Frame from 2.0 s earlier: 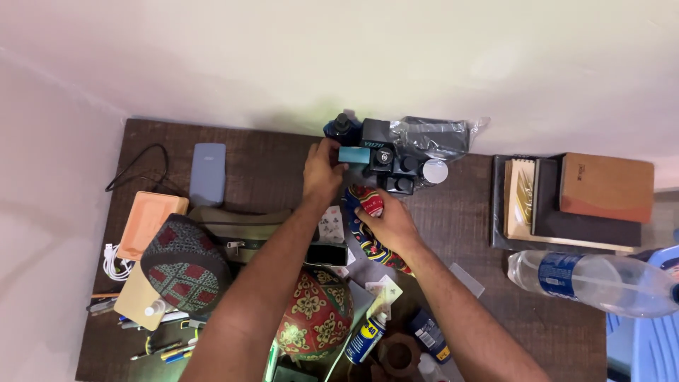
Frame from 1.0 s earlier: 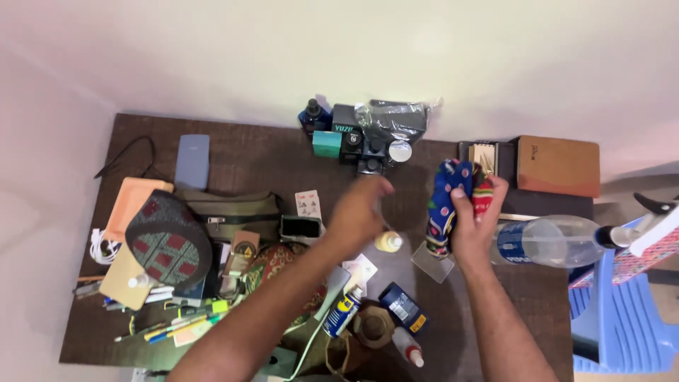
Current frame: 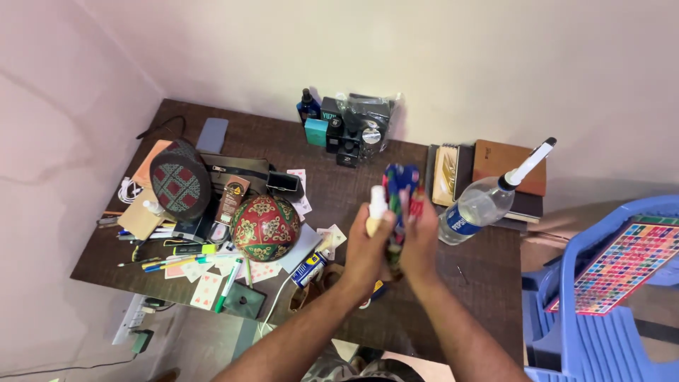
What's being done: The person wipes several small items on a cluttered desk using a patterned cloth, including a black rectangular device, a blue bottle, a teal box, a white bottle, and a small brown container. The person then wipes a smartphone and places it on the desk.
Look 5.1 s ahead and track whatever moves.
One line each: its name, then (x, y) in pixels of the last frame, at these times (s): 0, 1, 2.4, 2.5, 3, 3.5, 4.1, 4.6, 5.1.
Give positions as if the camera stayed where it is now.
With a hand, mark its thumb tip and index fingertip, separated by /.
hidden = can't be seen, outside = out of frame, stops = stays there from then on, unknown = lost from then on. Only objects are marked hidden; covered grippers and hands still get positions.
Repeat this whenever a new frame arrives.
colorful patterned cloth: (401, 207) (386, 196) (396, 243) (395, 237) (399, 234) (402, 233) stops
cream spray bottle with white cap: (377, 214) (348, 193) (373, 186) (377, 185) (390, 150) hidden hidden hidden hidden
left hand: (395, 211)/(393, 219) (316, 161)/(354, 170) (383, 197)/(375, 181) (380, 194)/(378, 178) (392, 141)/(392, 138) (408, 123)/(404, 126) (409, 116)/(404, 121) (409, 115)/(403, 121) (414, 114)/(420, 112)
right hand: (403, 210)/(398, 195) (395, 200)/(382, 207) (376, 228)/(381, 191) (377, 222)/(385, 186) (386, 215)/(391, 196) (391, 215)/(393, 200) (391, 218)/(392, 203) (396, 220)/(396, 203) (397, 217)/(397, 201)

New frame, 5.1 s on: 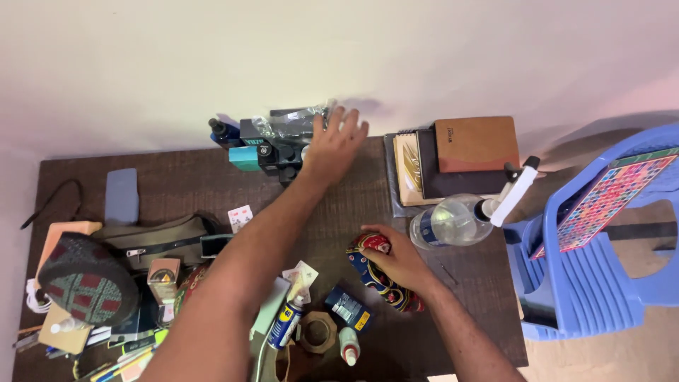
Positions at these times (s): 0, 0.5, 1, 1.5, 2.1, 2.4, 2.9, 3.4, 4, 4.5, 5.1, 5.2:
colorful patterned cloth: (380, 274) (383, 288) (393, 317) (421, 313) (425, 325) (354, 374) (243, 360) (249, 328) (273, 368) outside (381, 358) (388, 358)
clear spray bottle with red collar: (348, 345) (348, 345) (348, 345) (356, 346) (363, 324) (339, 300) (292, 291) (234, 281) (222, 323) (249, 306) (332, 337) (329, 329)
left hand: (355, 125)/(362, 120) (351, 251)/(348, 242) (353, 324)/(348, 303) (344, 354)/(350, 322) (372, 320)/(358, 303) (322, 329)/(342, 284) (255, 309)/(290, 291) (212, 305)/(261, 284) (180, 335)/(226, 290) (223, 327)/(275, 270) (291, 343)/(305, 288) (283, 335)/(299, 282)
right hand: (365, 256)/(361, 232) (369, 255)/(366, 248) (387, 315)/(374, 268) (426, 307)/(424, 273) (428, 310)/(429, 284) outside/(346, 354) outside/(241, 342) (252, 362)/(245, 319) outside/(270, 354) outside outside/(373, 328) (392, 379)/(381, 361)

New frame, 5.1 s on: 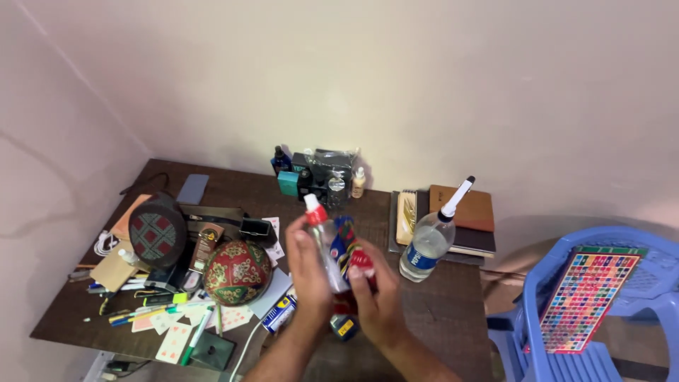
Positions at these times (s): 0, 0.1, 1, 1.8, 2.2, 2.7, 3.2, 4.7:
colorful patterned cloth: (352, 258) (358, 275) (367, 275) (369, 271) (370, 271) (374, 276) (376, 278) (399, 283)
clear spray bottle with red collar: (326, 244) (325, 246) (361, 176) hidden hidden hidden (359, 186) (359, 186)
left hand: (302, 235)/(317, 219) (298, 236)/(314, 219) (356, 183)/(364, 166) (366, 184)/(369, 182) (367, 173)/(368, 175) (364, 190)/(372, 171) (355, 291)/(358, 289) (396, 308)/(398, 305)
right hand: (355, 272)/(352, 243) (357, 287)/(353, 280) (368, 251)/(365, 242) (367, 252)/(367, 241) (369, 253)/(370, 244) (373, 256)/(374, 247) (393, 265)/(386, 260) (413, 299)/(414, 297)

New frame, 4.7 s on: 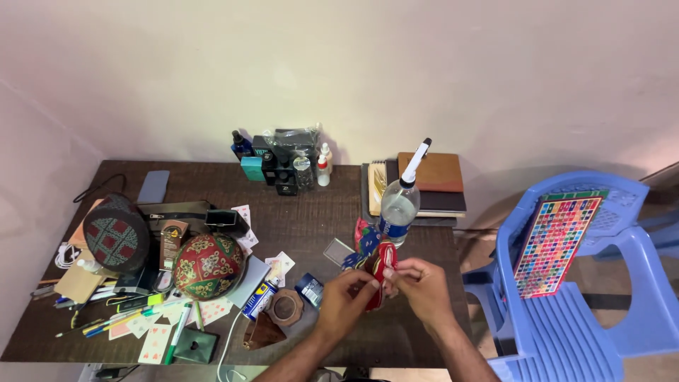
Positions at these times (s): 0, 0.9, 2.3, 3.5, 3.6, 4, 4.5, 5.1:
colorful patterned cloth: (373, 263) (367, 286) (352, 293) (365, 275) (355, 268) (343, 265) (368, 281) (397, 276)
left hand: (374, 288)/(376, 284) (333, 254)/(331, 248) (256, 282)/(263, 269) (265, 270)/(265, 269) (251, 242)/(256, 236) (335, 277)/(351, 267) (369, 258)/(364, 253) (336, 258)/(326, 247)
right hand: (389, 276)/(390, 273) (415, 276)/(414, 269) (434, 271)/(436, 271) (448, 273)/(440, 268) (451, 264)/(442, 256) (360, 260)/(364, 256) (371, 256)/(367, 251) (450, 253)/(442, 253)

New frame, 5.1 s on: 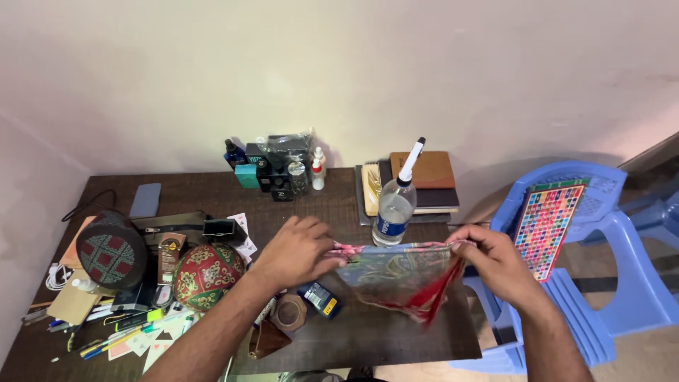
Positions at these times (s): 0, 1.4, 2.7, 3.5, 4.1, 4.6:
colorful patterned cloth: (401, 276) (397, 293) (364, 287) (371, 280) (367, 258) (329, 220)
dark blue deodorant stick: (319, 299) (319, 299) (319, 299) (319, 299) (328, 256) (298, 217)
left hand: (339, 260)/(328, 250) (371, 300)/(374, 289) (356, 288)/(349, 269) (330, 274)/(332, 273) (348, 267)/(341, 260) (310, 213)/(337, 217)
right hand: (452, 250)/(444, 250) (423, 297)/(422, 295) (379, 301)/(382, 277) (373, 273)/(374, 263) (362, 267)/(363, 250) (326, 217)/(334, 190)

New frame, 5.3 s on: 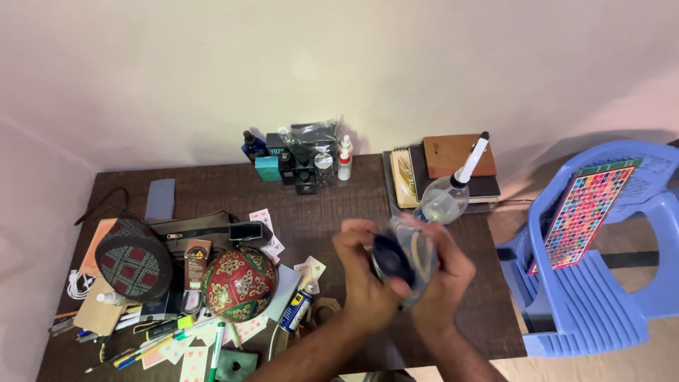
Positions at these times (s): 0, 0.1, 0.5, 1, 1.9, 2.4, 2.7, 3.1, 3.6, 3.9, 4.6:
colorful patterned cloth: (415, 255) (424, 259) (407, 256) (392, 216) (425, 256) (428, 294) (437, 230) (424, 271) (455, 256) (473, 266) (441, 276)
dark blue deodorant stick: (390, 263) (406, 296) (398, 295) (394, 284) (430, 344) (456, 346) (460, 339) (420, 283) (465, 294) (523, 348) (500, 322)
left hand: (403, 289)/(370, 240) (430, 337)/(377, 255) (374, 271)/(385, 246) (348, 218)/(384, 226) (402, 286)/(405, 268) (378, 250)/(397, 261) (376, 249)/(406, 262) (366, 223)/(372, 224) (404, 244)/(387, 224) (442, 307)/(429, 255) (418, 262)/(371, 218)
right hand: (383, 287)/(406, 227) (414, 293)/(414, 223) (408, 256)/(426, 219) (385, 208)/(398, 171) (441, 252)/(403, 212) (439, 292)/(424, 249) (434, 241)/(445, 214) (443, 262)/(433, 235) (452, 254)/(443, 243) (509, 281)/(458, 239) (437, 280)/(437, 254)

